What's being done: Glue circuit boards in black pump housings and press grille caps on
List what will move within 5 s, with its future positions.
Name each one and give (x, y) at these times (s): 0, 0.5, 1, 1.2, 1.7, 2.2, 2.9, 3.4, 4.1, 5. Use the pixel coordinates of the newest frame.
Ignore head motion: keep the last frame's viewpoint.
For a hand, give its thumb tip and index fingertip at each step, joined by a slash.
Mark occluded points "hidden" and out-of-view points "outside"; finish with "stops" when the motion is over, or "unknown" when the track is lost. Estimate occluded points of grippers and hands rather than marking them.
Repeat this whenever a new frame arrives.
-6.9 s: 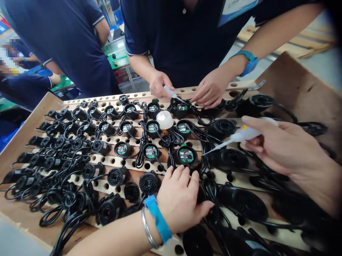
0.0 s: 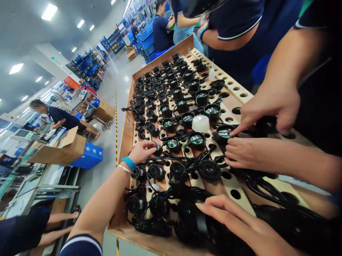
round black grille cap: hidden hidden hidden hidden hidden hidden (192, 166) (193, 148) (179, 141) (176, 142)
left hand: (157, 150)/(156, 146) (164, 146)/(165, 146) (164, 146)/(165, 146) (165, 147)/(166, 146) (165, 145)/(165, 146) (165, 145)/(166, 146) (164, 145)/(166, 146) (165, 143)/(166, 144) (164, 144)/(166, 145) (164, 145)/(167, 146)

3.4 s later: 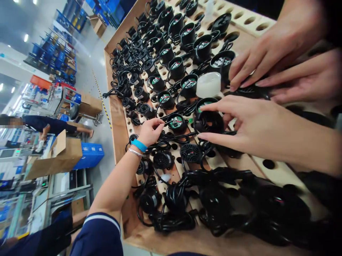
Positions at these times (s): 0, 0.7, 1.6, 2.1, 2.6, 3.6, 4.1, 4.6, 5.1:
round black grille cap: (209, 123) (182, 119) (177, 121) (186, 115) (183, 117) (174, 125) (176, 124) (176, 123) (174, 122)
left hand: (163, 125)/(165, 126) (163, 127)/(166, 128) (164, 128)/(168, 129) (164, 127)/(167, 129) (163, 126)/(166, 128) (165, 127)/(169, 128) (169, 129)/(172, 124) (177, 138)/(174, 125) (176, 142)/(172, 128)
right hand: (198, 132)/(199, 111) (181, 124)/(173, 111) (177, 126)/(171, 115) (182, 123)/(176, 110) (180, 123)/(174, 111) (178, 129)/(175, 122) (180, 129)/(178, 121) (179, 128)/(176, 120) (173, 127)/(176, 122)

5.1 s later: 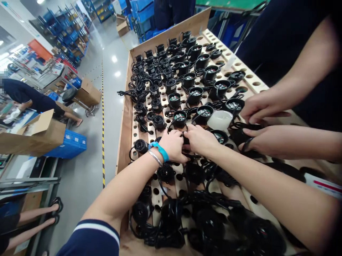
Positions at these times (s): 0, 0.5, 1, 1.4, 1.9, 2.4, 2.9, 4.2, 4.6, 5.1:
left hand: (185, 158)/(182, 144) (177, 157)/(183, 142) (177, 159)/(184, 142) (177, 159)/(184, 143) (183, 159)/(182, 149) (184, 162)/(189, 140) (185, 161)/(190, 139) (186, 160)/(190, 144) (184, 158)/(187, 145) (177, 147)/(185, 139)
right hand: (183, 144)/(186, 140) (183, 143)/(185, 138) (191, 149)/(191, 141) (195, 149)/(189, 140) (192, 154)/(188, 149) (189, 153)/(185, 143) (187, 154)/(184, 146) (183, 155)/(184, 145) (193, 156)/(191, 148) (191, 239)/(181, 215)

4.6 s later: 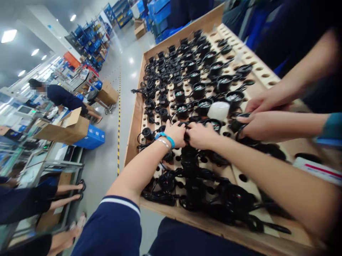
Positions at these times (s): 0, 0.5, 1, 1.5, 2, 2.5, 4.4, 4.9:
white glue bottle with long nozzle: hidden (173, 181) (161, 167) (163, 168) (154, 168) (181, 202) hidden hidden
left hand: (182, 142)/(186, 133) (176, 132)/(184, 127) (161, 174)/(162, 167) (163, 172)/(166, 169) (157, 167)/(158, 168) (183, 205)/(188, 202) unknown
right hand: (189, 139)/(188, 134) (175, 186)/(171, 175) (192, 200)/(188, 189) (186, 200)/(184, 193) (187, 203)/(184, 196) (183, 205)/(172, 185) unknown

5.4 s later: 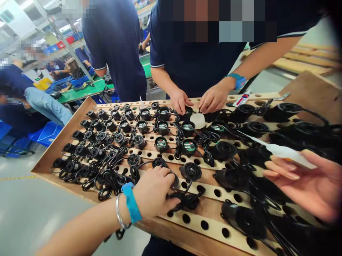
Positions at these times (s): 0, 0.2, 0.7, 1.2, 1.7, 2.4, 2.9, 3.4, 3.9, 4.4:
white glue bottle with long nozzle: hidden (264, 147) (235, 136) (222, 147) (217, 148) (236, 145) (241, 147) (246, 148) (228, 139) (215, 132)
left hand: (179, 203)/(175, 185) (173, 194)/(173, 175) (167, 198)/(171, 176) (164, 192)/(170, 173) (165, 183)/(167, 165) (193, 172)/(184, 169) (209, 181)/(192, 167) (204, 188)/(189, 173) (173, 192)/(169, 178) (170, 189)/(168, 169)

